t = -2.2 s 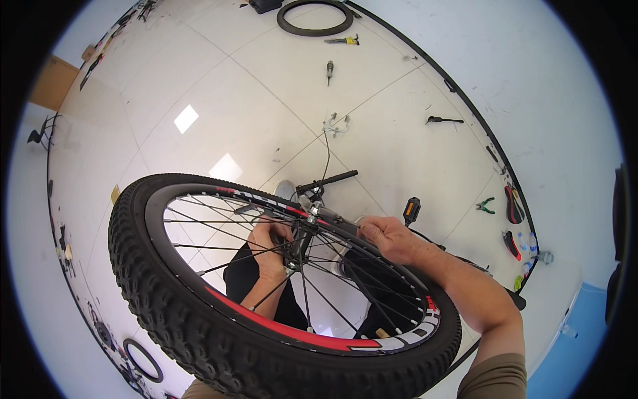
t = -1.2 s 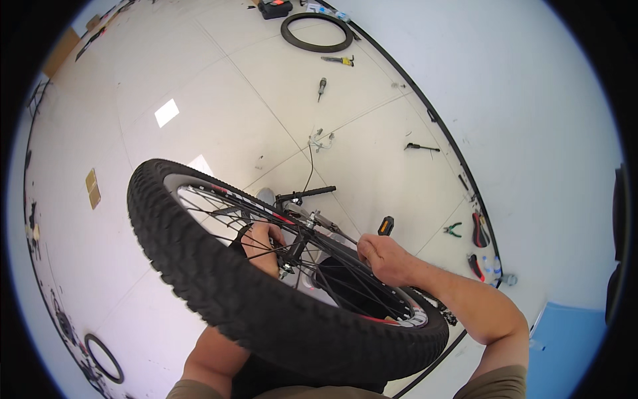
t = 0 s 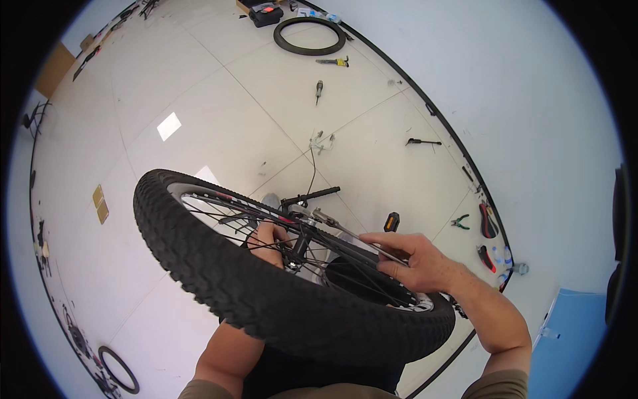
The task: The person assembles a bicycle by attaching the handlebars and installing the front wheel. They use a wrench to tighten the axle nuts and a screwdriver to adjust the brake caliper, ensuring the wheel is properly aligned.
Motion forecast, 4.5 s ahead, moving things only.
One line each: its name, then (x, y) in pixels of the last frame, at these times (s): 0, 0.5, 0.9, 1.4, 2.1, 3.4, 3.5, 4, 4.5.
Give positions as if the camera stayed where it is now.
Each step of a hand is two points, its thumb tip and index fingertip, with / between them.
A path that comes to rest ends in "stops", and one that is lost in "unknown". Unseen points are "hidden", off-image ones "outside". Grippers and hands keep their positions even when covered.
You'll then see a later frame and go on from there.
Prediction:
adjustable steel wrench: (353, 236) (353, 238) (348, 230) (338, 227) (334, 224) (458, 214) (464, 248) (420, 355) (413, 352)
bicycle front wheel with red and white rim: (299, 247) (299, 247) (299, 247) (299, 247) (299, 247) (299, 247) (299, 247) (331, 303) (338, 295)
left hand: (268, 220)/(281, 239) (255, 221)/(268, 234) (256, 223)/(268, 236) (255, 221)/(267, 237) (260, 223)/(272, 240) (277, 230)/(272, 220) (276, 247)/(255, 231) (401, 319)/(415, 296) (400, 304)/(413, 279)
right hand: (384, 269)/(365, 239) (377, 266)/(368, 251) (375, 244)/(364, 238) (378, 250)/(365, 251) (380, 251)/(377, 257) (487, 212)/(489, 209) (487, 244)/(488, 240) (432, 353)/(436, 344) (428, 345)/(430, 337)

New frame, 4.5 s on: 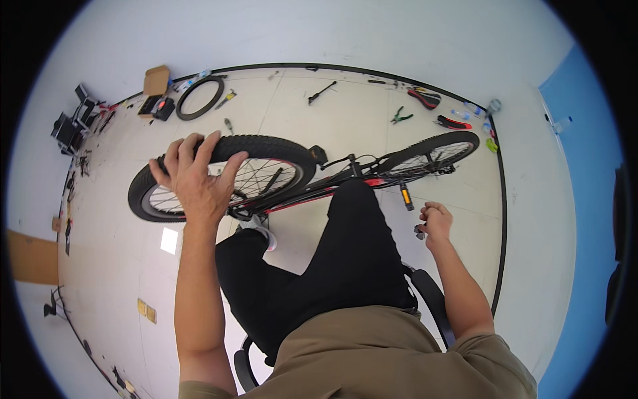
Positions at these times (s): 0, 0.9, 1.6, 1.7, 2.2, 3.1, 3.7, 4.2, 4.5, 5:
adjustable steel wrench: (422, 229) hidden (414, 231) (417, 232) (415, 233) (409, 236) (414, 235) stops
left hand: (244, 157)/(217, 136) (234, 158)/(207, 136) (210, 162)/(183, 144) (176, 174)/(155, 162) (151, 240)/(139, 240) (129, 232)/(119, 232) (242, 223)/(234, 220) stops
right hand: (427, 212)/(425, 205) (396, 208)/(410, 200) (409, 197)/(413, 207) (410, 197)/(415, 208) (409, 197)/(414, 208) (409, 198)/(411, 211) stops

